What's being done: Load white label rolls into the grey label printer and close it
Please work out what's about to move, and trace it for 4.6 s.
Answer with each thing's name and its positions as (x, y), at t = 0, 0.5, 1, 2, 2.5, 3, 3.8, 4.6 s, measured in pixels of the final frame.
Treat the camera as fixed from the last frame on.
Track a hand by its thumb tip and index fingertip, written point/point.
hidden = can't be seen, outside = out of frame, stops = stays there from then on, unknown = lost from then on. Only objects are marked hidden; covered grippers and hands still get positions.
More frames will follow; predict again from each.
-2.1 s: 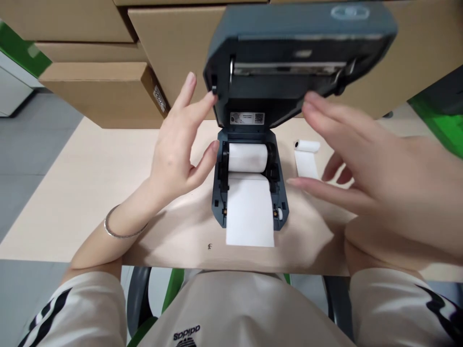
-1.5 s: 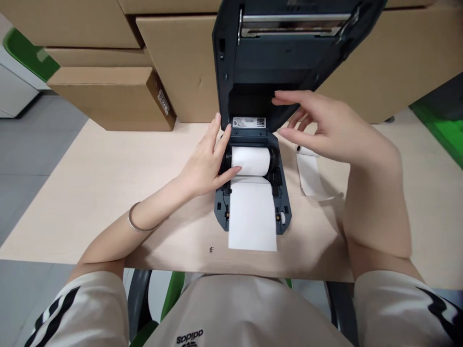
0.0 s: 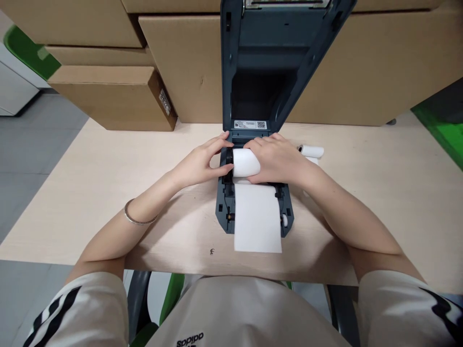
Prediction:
large white label roll: (250, 163) (297, 127) (324, 135) (291, 138) stops
small white label roll: (312, 151) hidden hidden (316, 149) (329, 149) (249, 168) stops
left hand: (232, 168)/(235, 149) (232, 169)/(236, 147) (233, 168)/(236, 148) (234, 168)/(236, 147) (232, 168)/(236, 149) (233, 169)/(236, 149) (238, 167)/(241, 148) (231, 148)/(228, 124)
right hand: (251, 174)/(245, 156) (283, 158)/(293, 117) (319, 156)/(318, 131) (312, 148)/(316, 148) (319, 159)/(307, 148) (252, 173)/(240, 171) (276, 242)/(243, 227) (341, 65)/(329, 34)

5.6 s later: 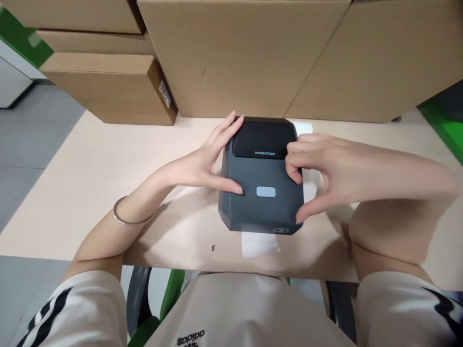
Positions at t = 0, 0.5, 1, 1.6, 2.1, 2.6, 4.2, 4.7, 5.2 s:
grey label printer lid: (264, 173) (262, 174) (264, 172) (266, 171) hidden hidden (277, 39) stops
large white label roll: (302, 129) (302, 129) (302, 129) (302, 129) (302, 129) (302, 129) (302, 129) (302, 129) (323, 128)
small white label roll: (252, 164) (252, 164) (252, 164) (252, 164) (252, 164) (252, 164) hidden (324, 144) (324, 144)
left hand: (244, 197)/(251, 121) (232, 199)/(247, 121) (240, 201)/(288, 188) (255, 238)/(301, 187) (240, 169)/(217, 51) (242, 174)/(217, 120) (232, 167)/(229, 130) stops
right hand: (285, 218)/(303, 184) (282, 222)/(298, 189) (286, 220)/(273, 207) (289, 228)/(294, 208) unknown

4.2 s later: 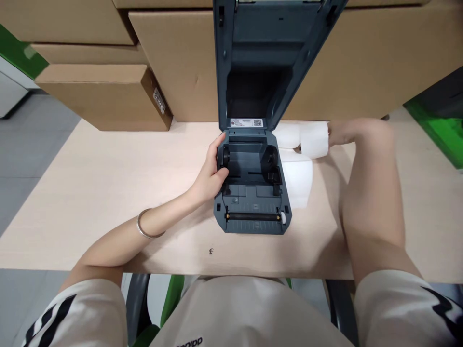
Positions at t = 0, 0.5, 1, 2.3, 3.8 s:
large white label roll: (287, 136) (287, 136) (309, 131) (249, 162) (251, 163)
left hand: (227, 170)/(223, 134) (228, 171)/(225, 134) (228, 172)/(222, 133) (231, 172)/(223, 132) (139, 126)/(177, 76)

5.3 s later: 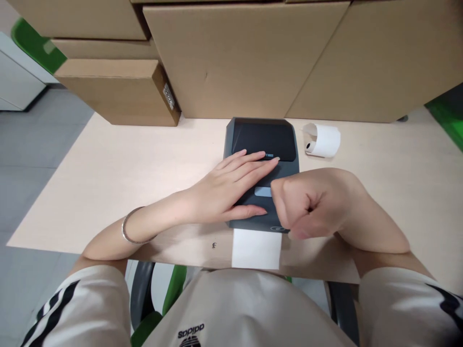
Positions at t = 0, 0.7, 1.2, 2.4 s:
grey label printer lid: (261, 173) (262, 170) (263, 171) (287, 72)
left hand: (263, 220)/(285, 162) (243, 207)/(294, 185) (250, 213)/(287, 171) (235, 163)/(211, 110)
right hand: (295, 268)/(337, 222) (294, 197)/(318, 219) (289, 228)/(284, 212) (300, 121)/(276, 98)

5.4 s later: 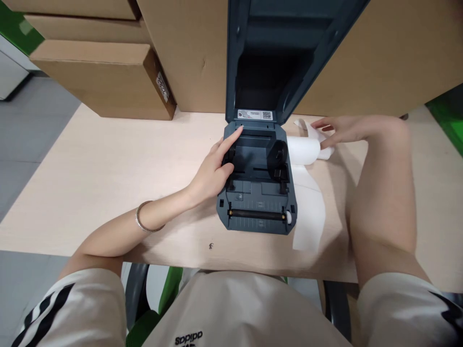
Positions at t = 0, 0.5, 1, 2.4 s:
small white label roll: (323, 145) (324, 145) (325, 145) (252, 161)
left hand: (230, 170)/(242, 128) (229, 172)/(245, 138) (231, 172)/(245, 139) (237, 167)/(221, 118)

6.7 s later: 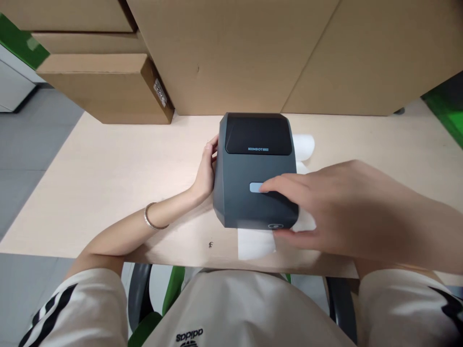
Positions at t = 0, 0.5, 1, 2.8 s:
grey label printer lid: (258, 170) (264, 112) (273, 40) (268, 31)

